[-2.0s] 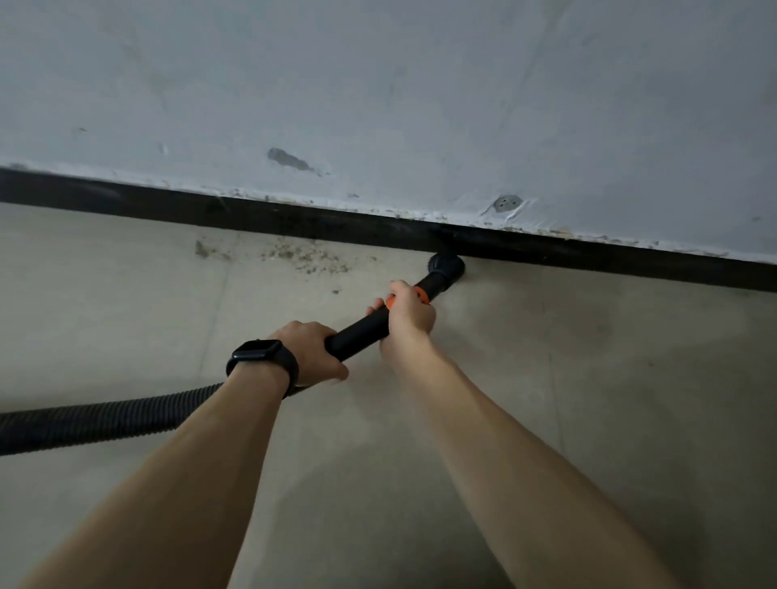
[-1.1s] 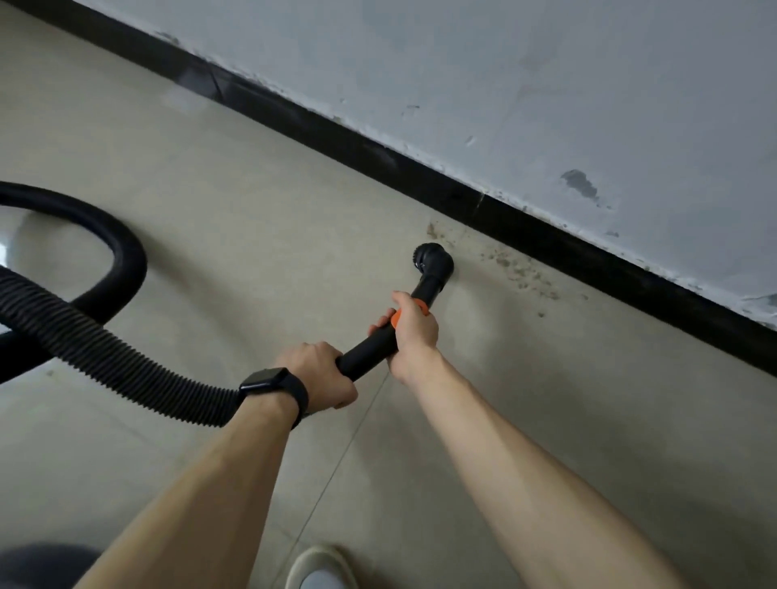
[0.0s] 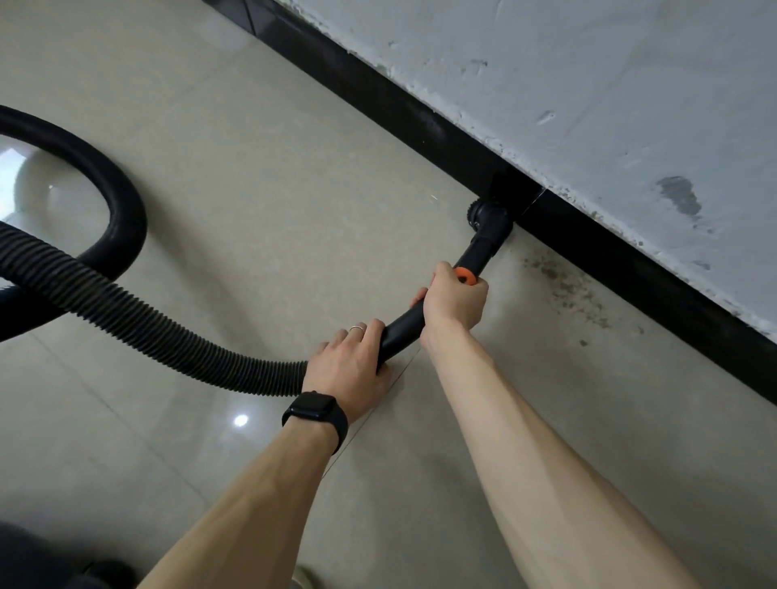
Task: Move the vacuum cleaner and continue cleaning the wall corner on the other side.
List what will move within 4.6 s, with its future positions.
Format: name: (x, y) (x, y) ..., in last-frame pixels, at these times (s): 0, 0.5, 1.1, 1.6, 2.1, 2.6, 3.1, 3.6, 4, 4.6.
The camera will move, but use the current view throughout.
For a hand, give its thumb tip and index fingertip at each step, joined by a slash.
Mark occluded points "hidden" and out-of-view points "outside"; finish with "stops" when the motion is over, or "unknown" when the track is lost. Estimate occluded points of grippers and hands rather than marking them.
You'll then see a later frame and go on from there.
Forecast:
black vacuum hose with orange-collared handle and brush nozzle: (401, 333) (383, 311) (387, 377) (408, 357) (413, 335) (388, 360) (396, 385) (418, 359) (420, 343) (403, 371)
left hand: (380, 355)/(377, 334) (370, 340)/(362, 323) (368, 405)/(364, 383) (394, 380)/(387, 361) (404, 356)/(394, 343) (380, 383)/(370, 374) (378, 407)/(373, 394) (401, 382)/(394, 369) (405, 363)/(397, 351) (401, 397)/(382, 381)
right hand: (442, 279)/(451, 278) (416, 236)/(433, 249) (433, 323)/(450, 316) (447, 301)/(462, 293) (454, 279)/(470, 274) (438, 295)/(455, 295) (455, 326)/(485, 325) (470, 309)/(496, 301) (465, 292)/(487, 284) (458, 320)/(482, 317)

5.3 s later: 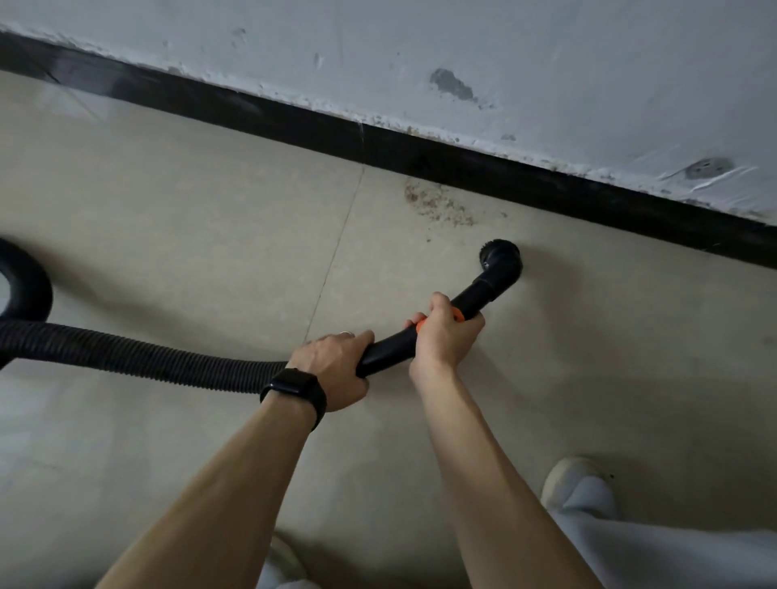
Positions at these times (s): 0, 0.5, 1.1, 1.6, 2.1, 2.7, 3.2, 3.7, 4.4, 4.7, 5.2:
black vacuum hose with orange-collared handle and brush nozzle: (388, 351) (317, 344) (407, 322) (432, 301) (384, 315) (383, 307) (378, 297) (360, 333) (363, 308) (362, 298) (345, 296)
left hand: (361, 373)/(365, 356) (295, 383)/(298, 362) (382, 349)/(379, 326) (405, 325)/(412, 290) (360, 342)/(363, 310) (356, 336)/(357, 307) (353, 326)/(354, 296) (339, 359)/(336, 328) (340, 337)/(338, 309) (338, 328)/(336, 302) (325, 331)/(321, 306)
right hand: (433, 302)/(452, 303) (355, 286)/(382, 283) (451, 272)/(466, 272) (468, 252)/(484, 251) (428, 266)/(442, 266) (417, 259)/(432, 257) (411, 248)/(425, 245) (399, 283)/(413, 278) (393, 257)/(406, 251) (390, 247)/(404, 241) (372, 241)/(384, 236)

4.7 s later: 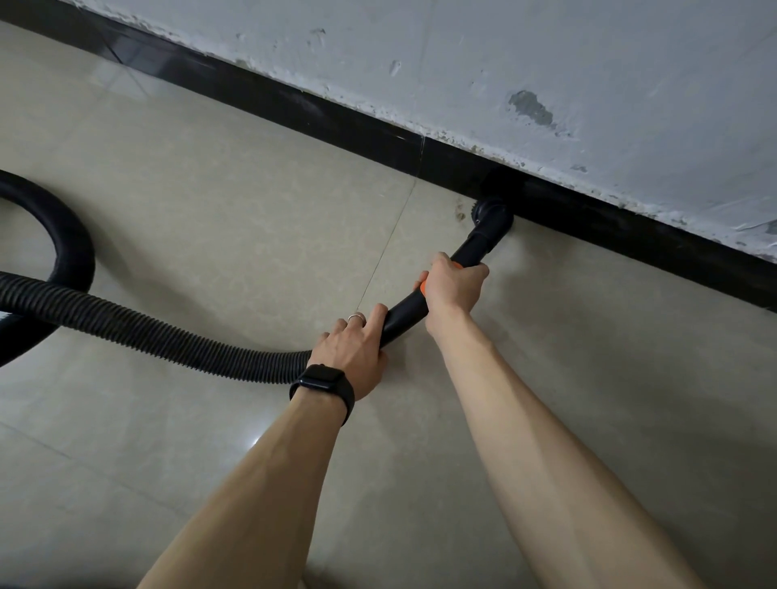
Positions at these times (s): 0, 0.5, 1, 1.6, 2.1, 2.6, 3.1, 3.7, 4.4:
black vacuum hose with orange-collared handle and brush nozzle: (404, 316) (388, 312) (386, 328) (374, 317) (323, 292) (380, 306) (438, 275) (591, 315) outside
left hand: (376, 345)/(378, 317) (363, 346)/(362, 319) (370, 360)/(362, 338) (358, 349)/(351, 328) (322, 327)/(310, 310) (363, 329)/(362, 306) (411, 284)/(419, 261) (567, 316)/(583, 294) (750, 376)/(768, 344)
right hand: (440, 266)/(454, 261) (423, 259)/(434, 254) (423, 265)/(444, 269) (396, 253)/(412, 253) (338, 227)/(351, 223) (425, 253)/(440, 256) (505, 250)/(511, 263) (662, 297)/(656, 304) outside

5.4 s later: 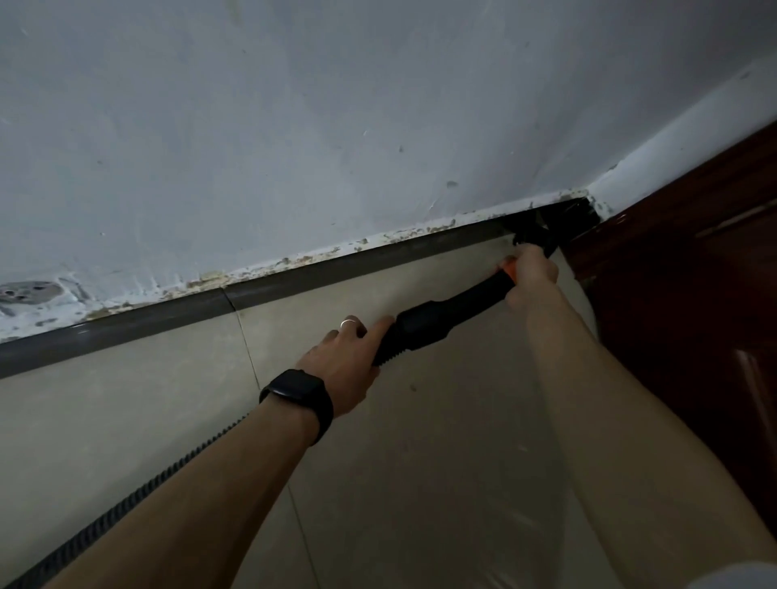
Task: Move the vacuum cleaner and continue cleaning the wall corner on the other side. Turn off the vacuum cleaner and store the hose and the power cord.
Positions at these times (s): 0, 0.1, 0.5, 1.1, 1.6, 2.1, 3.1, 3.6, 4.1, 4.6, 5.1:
black vacuum hose with orange-collared handle and brush nozzle: (433, 319) (447, 323) (456, 350) (385, 339) (211, 424) outside (223, 583) outside hidden hidden hidden
left hand: (374, 360)/(389, 313) (378, 373)/(397, 320) (373, 388)/(406, 345) (296, 396)/(318, 341) (86, 508)/(114, 430) outside outside outside unknown
right hand: (511, 255)/(507, 255) (521, 257)/(513, 255) (535, 287)/(541, 297) (472, 269)/(467, 270) (332, 321)/(336, 326) (40, 425)/(53, 430) (344, 470)/(350, 464) (24, 473)/(63, 474) unknown

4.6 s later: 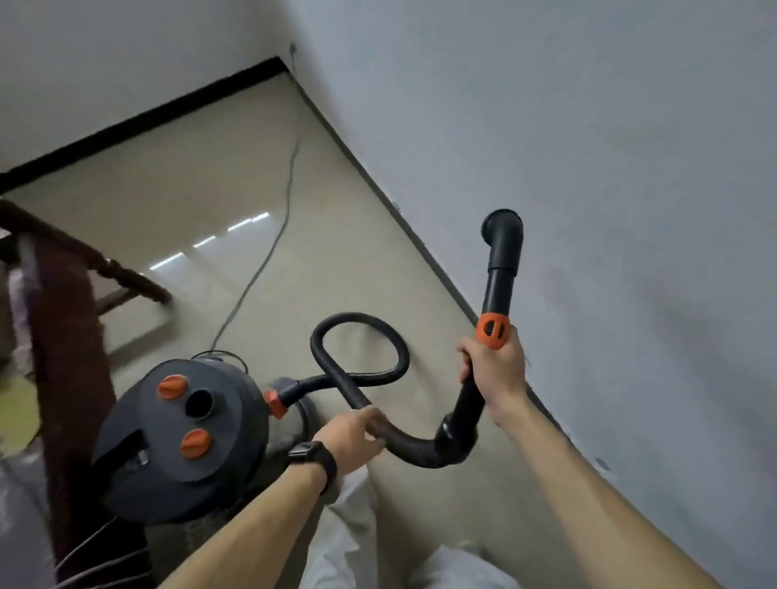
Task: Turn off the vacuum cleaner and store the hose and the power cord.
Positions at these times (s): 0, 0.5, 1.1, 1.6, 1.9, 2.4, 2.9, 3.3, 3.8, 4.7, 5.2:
black vacuum hose with orange-collared handle and brush nozzle: (458, 434) (242, 360) (233, 339) (236, 375) (228, 374) (231, 374) (225, 368) (227, 367) (276, 312) (302, 293) (367, 298)
gray canister vacuum cleaner with orange knobs: (182, 443) (182, 443) (182, 443) (182, 443) (182, 443) (182, 443) (205, 439) (205, 440) (253, 371) (274, 340) (324, 311)
left hand: (382, 441)/(387, 426) (177, 398)/(185, 389) (170, 380)/(162, 369) (179, 382)/(163, 394) (175, 382)/(163, 390) (200, 447)/(185, 441) (206, 428)/(165, 444) (219, 410)/(177, 409) (261, 353)/(233, 340) (208, 314)/(220, 306) (290, 264)/(302, 265)
right hand: (461, 348)/(475, 339) (226, 370)/(228, 358) (214, 349)/(226, 341) (207, 381)/(226, 375) (197, 385)/(216, 376) (192, 385)/(218, 373) (193, 391)/(210, 364) (206, 388)/(204, 354) (261, 330)/(260, 307) (286, 301)/(299, 272) (351, 304)/(363, 293)

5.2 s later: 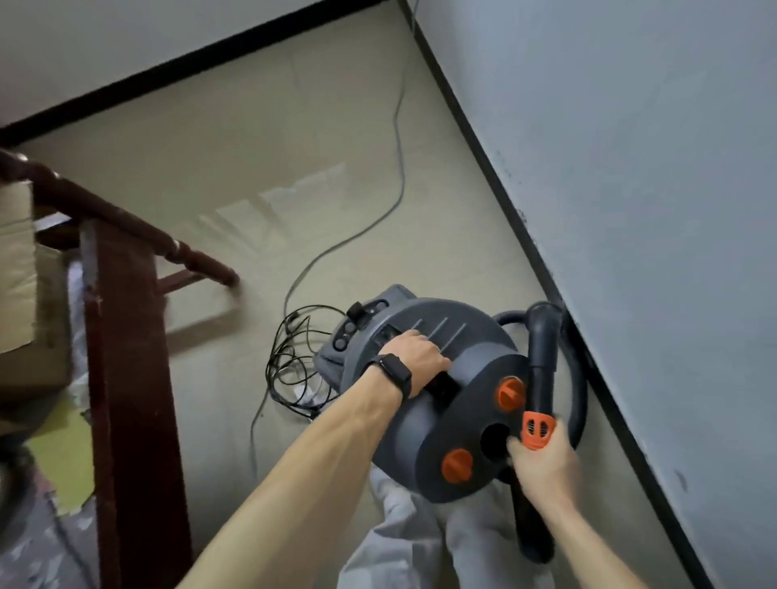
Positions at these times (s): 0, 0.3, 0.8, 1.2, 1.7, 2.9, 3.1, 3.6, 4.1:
black vacuum hose with orange-collared handle and brush nozzle: (535, 443) (538, 455) (551, 421) (521, 345) (414, 179) (462, 204) (453, 189) (358, 301) (348, 311)
gray canister vacuum cleaner with orange knobs: (437, 391) (460, 373) (462, 348) stops
left hand: (424, 365)/(438, 362) (457, 337)/(464, 343) (452, 312)/(477, 287) (500, 368)/(500, 419) (395, 24)/(456, 184) (366, 227)/(363, 251) (381, 218)/(390, 283) (330, 361)/(323, 350) (323, 363)/(315, 352)
right hand: (507, 442)/(529, 431) (506, 440)/(537, 439) (519, 388)/(536, 398) (587, 125)/(610, 172) (417, 466)/(444, 436) (583, 196)/(585, 175) (578, 151)/(568, 117) (419, 274)/(421, 243) (383, 264)/(402, 247)

